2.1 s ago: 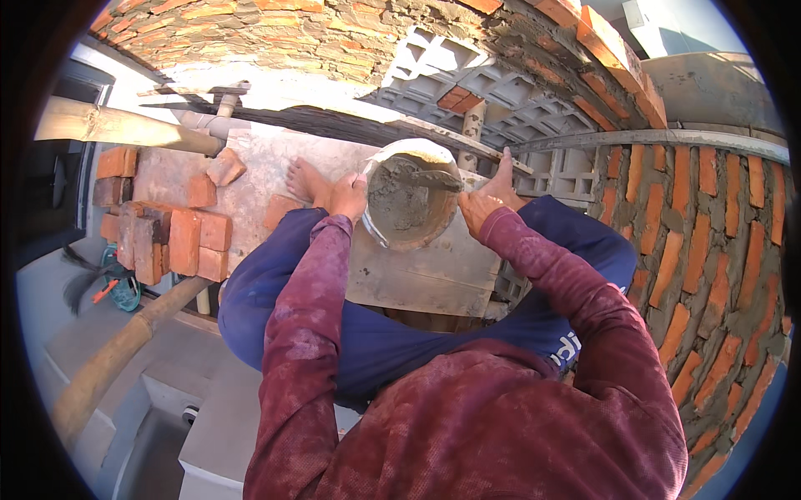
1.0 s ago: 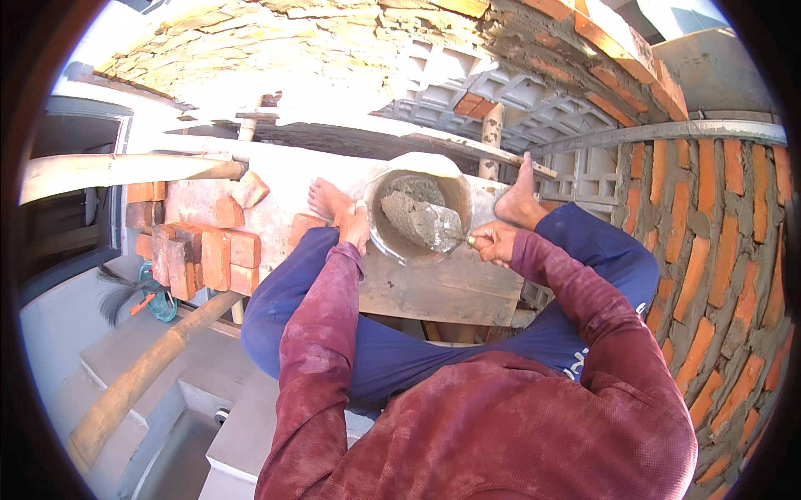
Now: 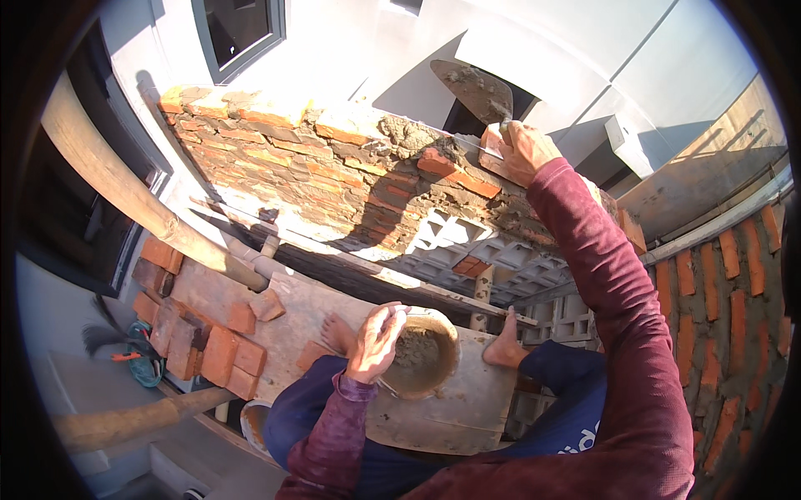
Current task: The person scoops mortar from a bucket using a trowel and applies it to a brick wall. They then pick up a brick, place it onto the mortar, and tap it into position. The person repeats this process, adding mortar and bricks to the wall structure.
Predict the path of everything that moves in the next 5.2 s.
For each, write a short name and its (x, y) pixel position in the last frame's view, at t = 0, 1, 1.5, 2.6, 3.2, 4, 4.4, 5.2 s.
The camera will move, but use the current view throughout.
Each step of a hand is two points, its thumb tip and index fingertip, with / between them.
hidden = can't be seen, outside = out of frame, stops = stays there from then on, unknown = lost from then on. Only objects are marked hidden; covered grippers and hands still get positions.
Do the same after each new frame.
steel trowel with wooden handle: (481, 95) (423, 149) (460, 179) (469, 322) (453, 333) (427, 366) (451, 329) (475, 103)
white plastic mortar bucket: (418, 352) (418, 352) (418, 352) (411, 354) (436, 355) (433, 352) (414, 355) (428, 351)
left hand: (402, 316)/(404, 310) (418, 340)/(414, 332) (411, 344)/(406, 337) (371, 338)/(367, 344) (408, 334)/(407, 332) (396, 337)/(394, 334) (368, 333)/(355, 333) (419, 321)/(422, 317)
right hand: (508, 149)/(511, 139) (454, 151)/(452, 160) (483, 220)/(487, 211) (501, 356)/(505, 342) (479, 368)/(478, 359) (448, 399)/(454, 395) (496, 357)/(490, 353) (506, 155)/(508, 145)

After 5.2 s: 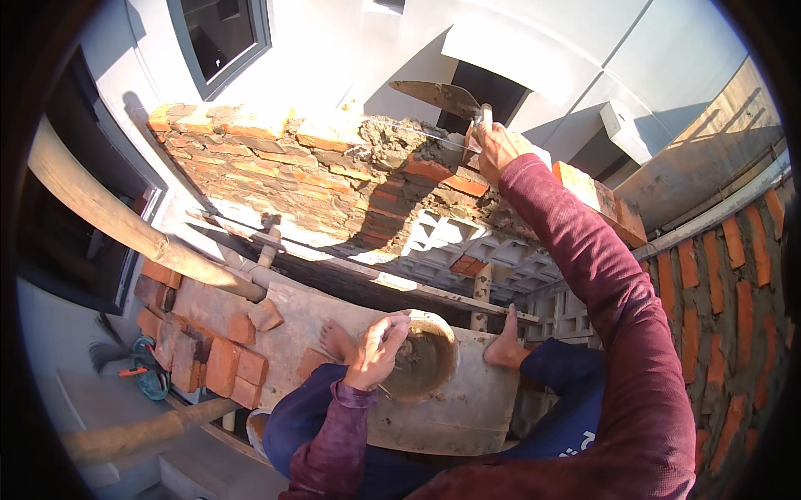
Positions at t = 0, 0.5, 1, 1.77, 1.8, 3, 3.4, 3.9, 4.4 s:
steel trowel with wooden handle: (448, 100) (425, 165) (459, 193) (425, 346) (422, 354) (426, 355) (398, 369) (406, 364) (433, 184)
white plastic mortar bucket: (417, 356) (417, 356) (416, 354) (416, 356) (419, 356) (415, 362) (407, 359) (401, 347) (390, 342)
left hand: (404, 329)/(408, 324) (423, 356)/(419, 349) (377, 326)/(360, 320) (387, 331)/(384, 324) (387, 329)/(384, 323) (367, 332)/(337, 320) (363, 338)/(343, 324) (351, 340)/(352, 330) (348, 333)/(349, 331)
right hand: (485, 151)/(486, 140) (434, 214)/(446, 211) (467, 243)/(476, 236) (442, 378)/(445, 379) (440, 384)/(442, 382) (460, 379)/(458, 375) (416, 396)/(414, 391) (441, 398)/(446, 390) (505, 241)/(493, 227)

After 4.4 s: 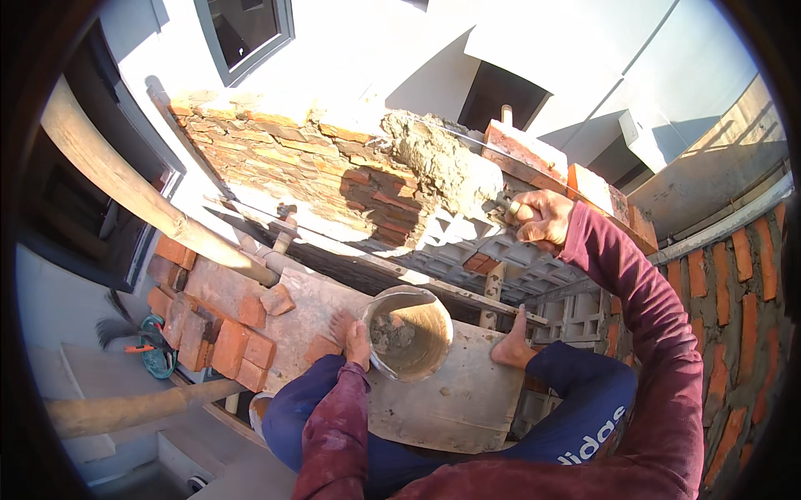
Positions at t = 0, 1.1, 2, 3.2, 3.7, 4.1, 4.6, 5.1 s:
steel trowel with wooden handle: (463, 179) (424, 162) (437, 319) (427, 359) (422, 353) (463, 309) (456, 103) (457, 106)
white plastic mortar bucket: (408, 332) (408, 330) (424, 338) (435, 344) (425, 333) (411, 321) stops
left hand: (367, 320)/(369, 319) (362, 314)/(351, 312) (389, 308)/(385, 308) (410, 317)/(410, 314) (385, 316)/(388, 312) (359, 325)/(366, 322) (361, 329)/(368, 332) (364, 329)/(369, 333)
right hand: (528, 239)/(518, 225) (433, 204)/(443, 199) (464, 360)/(463, 339) (453, 383)/(451, 379) (453, 388)/(440, 379) (513, 346)/(495, 339) (498, 145)/(494, 138) (497, 136)/(495, 139)

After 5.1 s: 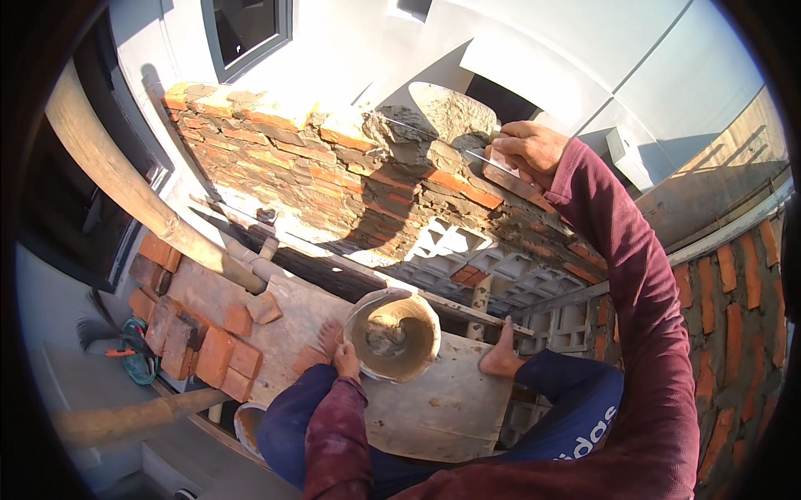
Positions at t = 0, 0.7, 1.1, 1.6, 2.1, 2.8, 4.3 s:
steel trowel with wooden handle: (459, 119) (495, 159) (437, 164) (508, 238) (419, 312) (434, 318) (516, 134)
white plastic mortar bucket: (392, 335) (393, 332) (394, 331) (406, 329) (411, 330) (425, 333) (397, 335)
left hand: (347, 341)/(352, 345) (349, 338)/(354, 342) (348, 337)/(350, 340) (362, 325)/(360, 328) (371, 313)/(355, 314) (407, 314)/(401, 311) (352, 331)/(354, 333)
right hand: (497, 150)/(494, 153) (537, 160)/(535, 164) (457, 220)/(465, 210) (514, 291)/(522, 282) (445, 353)/(444, 336) (456, 359)/(457, 345) (554, 204)/(547, 192)

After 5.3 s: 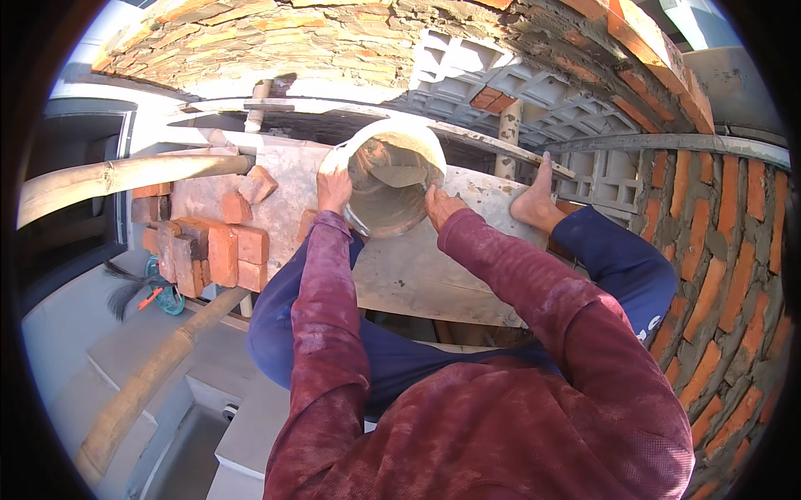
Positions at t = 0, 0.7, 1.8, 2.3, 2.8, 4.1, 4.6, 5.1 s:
steel trowel with wooden handle: (400, 167) (407, 160) (390, 150) (395, 183) (402, 193) outside outside (505, 183)
white plastic mortar bucket: (390, 176) (392, 176) (385, 175) (393, 176) (402, 184) (296, 126) (273, 159) (174, 299)
left hand: (343, 168)/(347, 153) (349, 166)/(348, 159) (335, 158)/(341, 158) (348, 152)/(344, 156) (361, 154)/(365, 160) (230, 180)/(240, 162) (233, 204)/(247, 195) (195, 321)/(192, 312)
right hand: (438, 210)/(434, 186) (440, 199)/(436, 175) (431, 188)/(426, 165) (439, 208)/(426, 181) (431, 232)/(433, 228) outside (538, 19)/(514, 9) (524, 211)/(517, 213)

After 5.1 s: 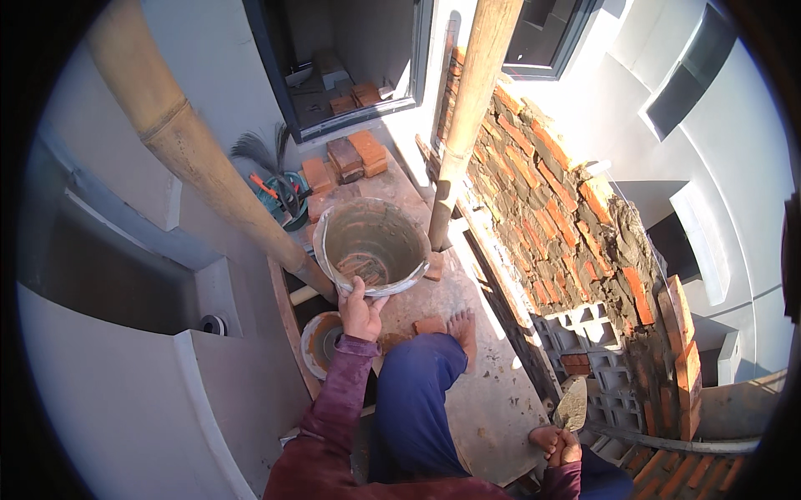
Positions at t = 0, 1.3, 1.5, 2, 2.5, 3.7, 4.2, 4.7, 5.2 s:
steel trowel with wooden handle: (571, 410) (534, 395) (536, 389) (542, 405) (549, 376) (726, 329) (716, 328) (712, 310) (706, 271)
white plastic mortar bucket: (372, 247) (353, 66) hidden hidden hidden hidden hidden hidden hidden
red brick with dark scorched edge: (346, 229) (346, 229) (346, 229) (346, 229) (358, 236) (663, 237) (655, 237) stops
left hand: (357, 274)/(352, 265) (343, 124)/(321, 118) (332, 244)/(330, 245) (343, 252)/(328, 217) (344, 261)/(332, 228) (646, 234)/(672, 221) (641, 239)/(663, 221) (638, 239)/(664, 226) (634, 235)/(661, 222)
right hand: (567, 430)/(560, 431) (531, 424)/(527, 424) (534, 421)/(530, 421) (534, 439)/(533, 437) (534, 421)/(534, 415) (705, 370)/(704, 361) (692, 372)/(692, 360) (690, 355)/(690, 344) (688, 317)/(690, 311)

